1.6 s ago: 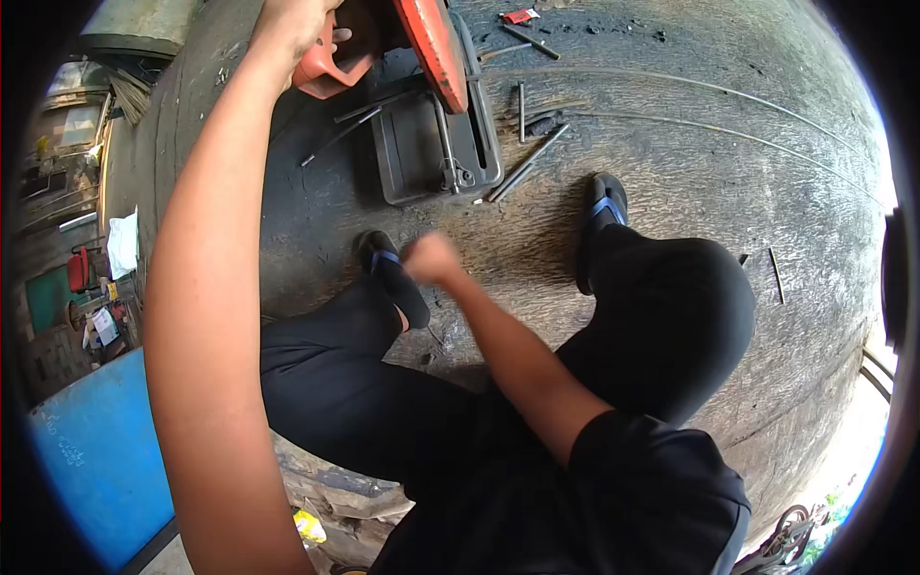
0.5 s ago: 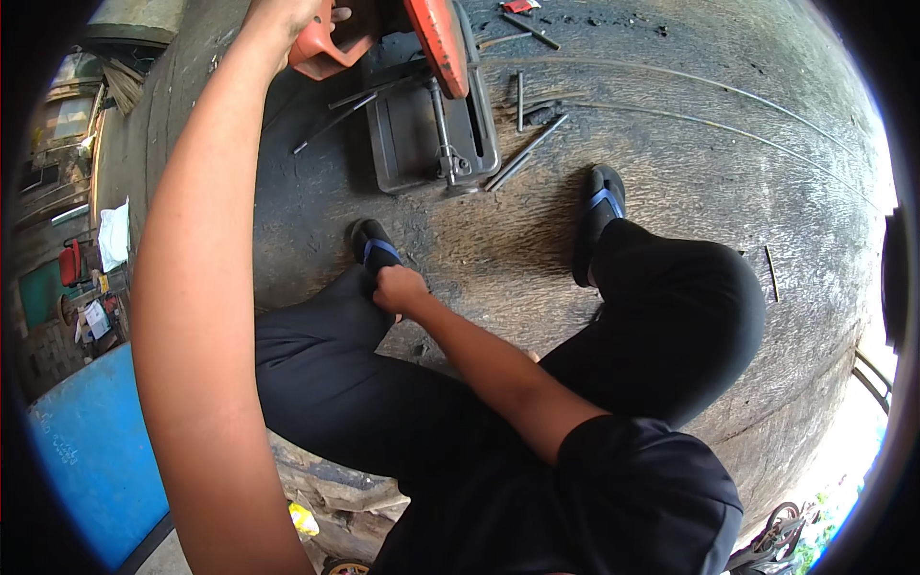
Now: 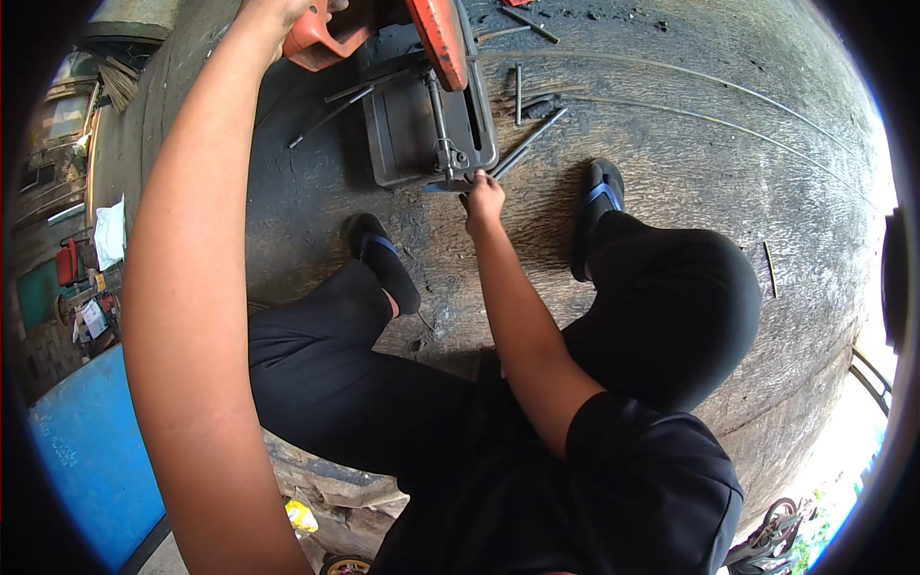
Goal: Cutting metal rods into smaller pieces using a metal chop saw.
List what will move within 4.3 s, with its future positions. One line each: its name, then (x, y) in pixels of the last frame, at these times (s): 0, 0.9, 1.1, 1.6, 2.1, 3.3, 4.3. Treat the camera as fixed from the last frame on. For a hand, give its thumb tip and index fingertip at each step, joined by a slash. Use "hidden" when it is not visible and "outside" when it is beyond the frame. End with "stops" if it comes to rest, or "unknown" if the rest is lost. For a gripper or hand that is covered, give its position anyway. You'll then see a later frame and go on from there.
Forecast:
orange chop saw head: (388, 22) (392, 26) (390, 24) (388, 28) (387, 29) outside outside
left hand: outside outside outside outside outside (350, 87)/(357, 97) (353, 75)/(354, 76)
right hand: (476, 170)/(472, 173) (446, 187)/(449, 191) (476, 172)/(468, 179) (398, 284)/(406, 277) (429, 200)/(465, 187) (383, 210)/(382, 202) (389, 205)/(385, 198)

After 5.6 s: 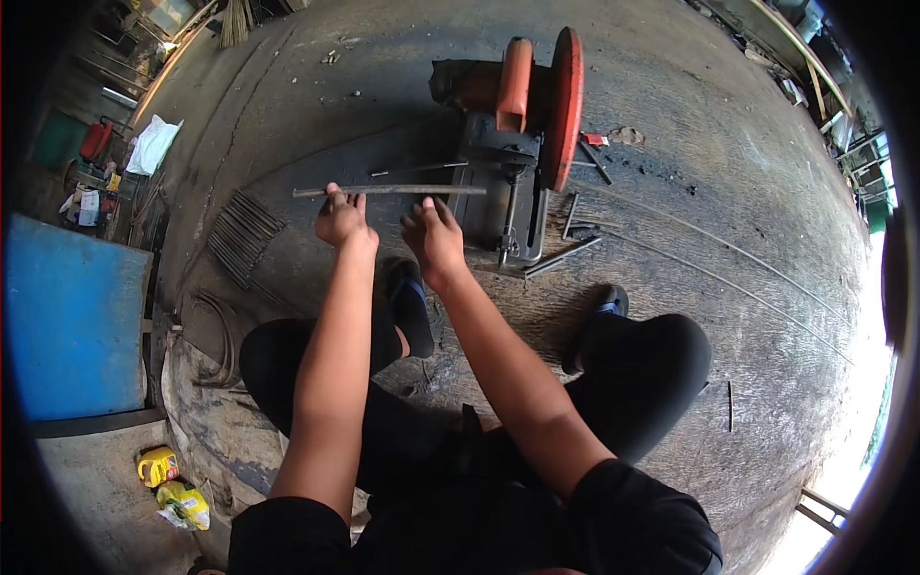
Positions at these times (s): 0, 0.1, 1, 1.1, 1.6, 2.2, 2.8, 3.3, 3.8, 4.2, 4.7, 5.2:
thick steel rod: (391, 190) (404, 197) (588, 81) (586, 73) (590, 76) (601, 86) (594, 89) (599, 96) (590, 89) (601, 184) (544, 242) (529, 251)
left hand: (331, 185)/(342, 186) (338, 192)/(348, 189) (572, 65)/(572, 48) (576, 59)/(573, 43) (561, 51)/(569, 43) (555, 57)/(555, 41) (579, 63)/(569, 51) (603, 76)/(601, 84) (599, 80)/(598, 86) (584, 94)/(571, 59) (523, 66)/(507, 65) (515, 62)/(500, 62)
right hand: (425, 204)/(422, 202) (437, 192)/(432, 190) (654, 123)/(644, 116) (655, 117)/(644, 107) (654, 110)/(643, 99) (658, 112)/(655, 101) (649, 125)/(640, 119) (645, 134)/(630, 125) (634, 128)/(626, 127) (606, 179)/(594, 184) (563, 230)/(552, 240) (549, 234)/(535, 240)

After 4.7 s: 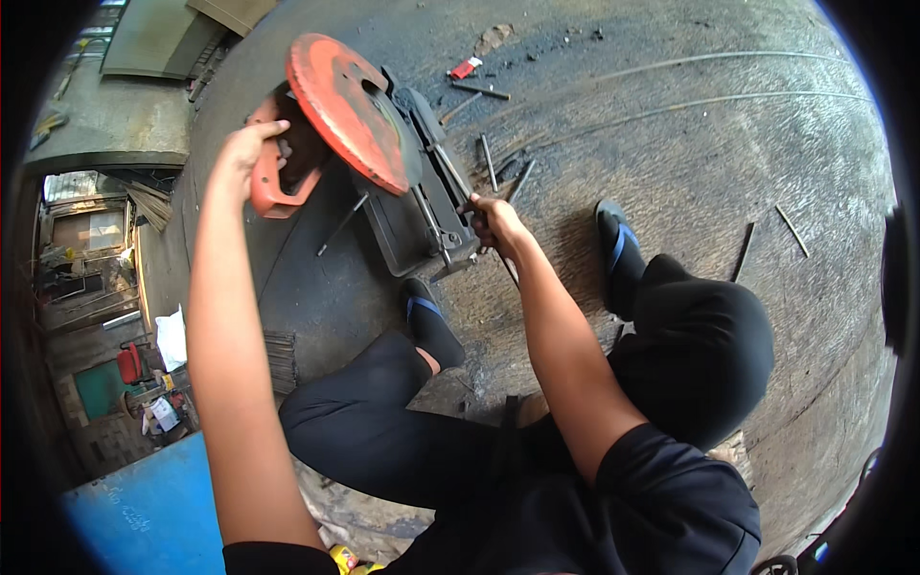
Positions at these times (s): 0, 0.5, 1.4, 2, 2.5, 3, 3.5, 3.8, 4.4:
thick steel rod: (477, 210) (471, 228) (456, 226) (457, 228) (460, 215) (460, 205) stops
right hand: (475, 195)/(470, 213) (464, 210)/(453, 226) (448, 214)/(445, 229) (444, 214)/(444, 230) (449, 212)/(455, 212) (457, 205)/(464, 202) (458, 208)/(461, 203) (457, 208)/(460, 204) (457, 198)/(454, 209)

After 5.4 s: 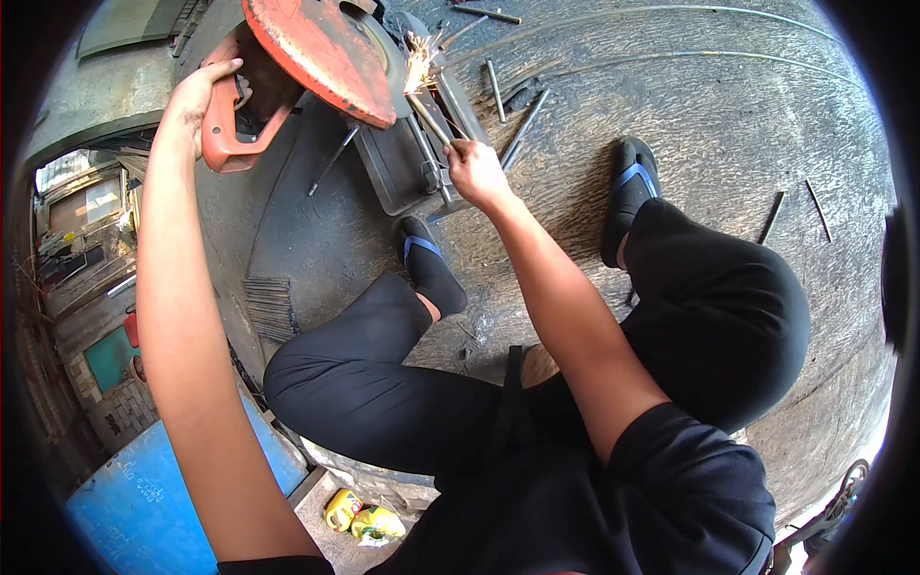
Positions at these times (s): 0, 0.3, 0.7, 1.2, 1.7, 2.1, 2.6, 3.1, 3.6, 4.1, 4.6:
thick steel rod: (453, 151) (452, 150) (454, 148) (454, 149) (455, 148) (461, 130) (460, 144) (453, 149) (453, 153) (469, 149) (469, 157)
right hand: (447, 148)/(452, 156) (448, 150)/(454, 158) (449, 151)/(453, 157) (453, 153)/(455, 156) (457, 156)/(458, 157) (461, 123)/(457, 144) (456, 135)/(448, 154) (445, 147)/(451, 155) (444, 152)/(452, 164) (472, 139)/(475, 151) (467, 144)/(460, 165)

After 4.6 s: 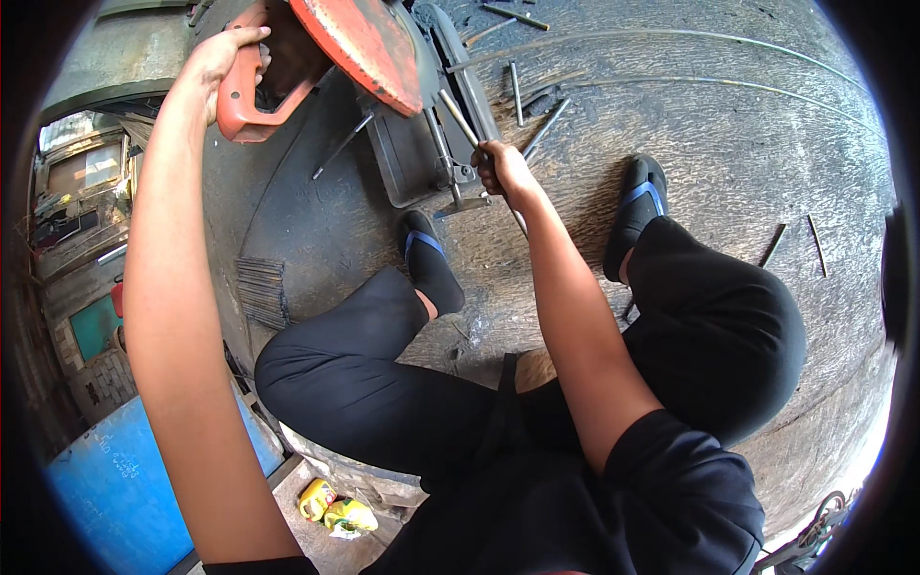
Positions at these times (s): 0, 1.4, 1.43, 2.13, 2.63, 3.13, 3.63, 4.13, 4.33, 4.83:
right hand: (485, 143)/(475, 164) (461, 154)/(470, 159) (463, 152)/(471, 157) (477, 143)/(464, 159) (461, 144)/(457, 162) (459, 149)/(463, 155) (491, 140)/(474, 155) (469, 143)/(461, 163) (464, 144)/(457, 164) (457, 147)/(459, 160)

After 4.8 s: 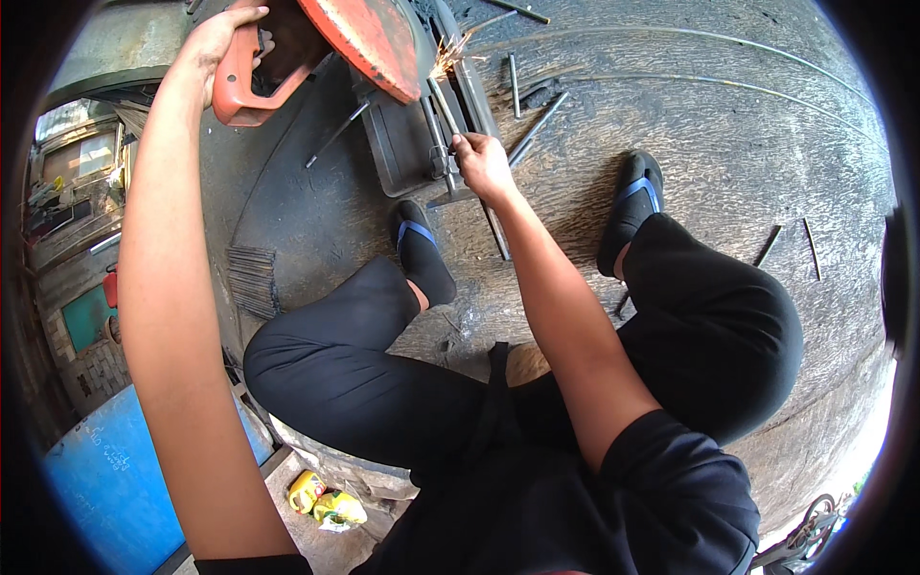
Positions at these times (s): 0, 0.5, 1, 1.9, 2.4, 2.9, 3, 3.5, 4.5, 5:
thick steel rod: (470, 162) (475, 139) (570, 36) (519, 51) (474, 53) (479, 56) (473, 57) (463, 61) (441, 66) (457, 67)
orange chop saw head: (325, 33) (326, 31) (326, 38) (326, 53) (326, 56) (326, 54) (326, 55) (325, 58) (326, 61) hidden
left hand: (265, 10)/(261, 16) (265, 10)/(263, 17) (267, 10)/(263, 22) (261, 5)/(257, 17) (257, 3)/(262, 6) (253, 7)/(260, 1) (252, 8)/(258, 4) (253, 8)/(262, 3) (256, 0)/outside unknown
right hand: (453, 137)/(454, 150) (465, 127)/(470, 134) (527, 37)/(538, 35) (496, 59)/(506, 58) (493, 52)/(501, 46) (498, 56)/(510, 57) (498, 57)/(510, 56) (505, 56)/(507, 53) (500, 50)/(504, 47) (502, 62)/(512, 58)

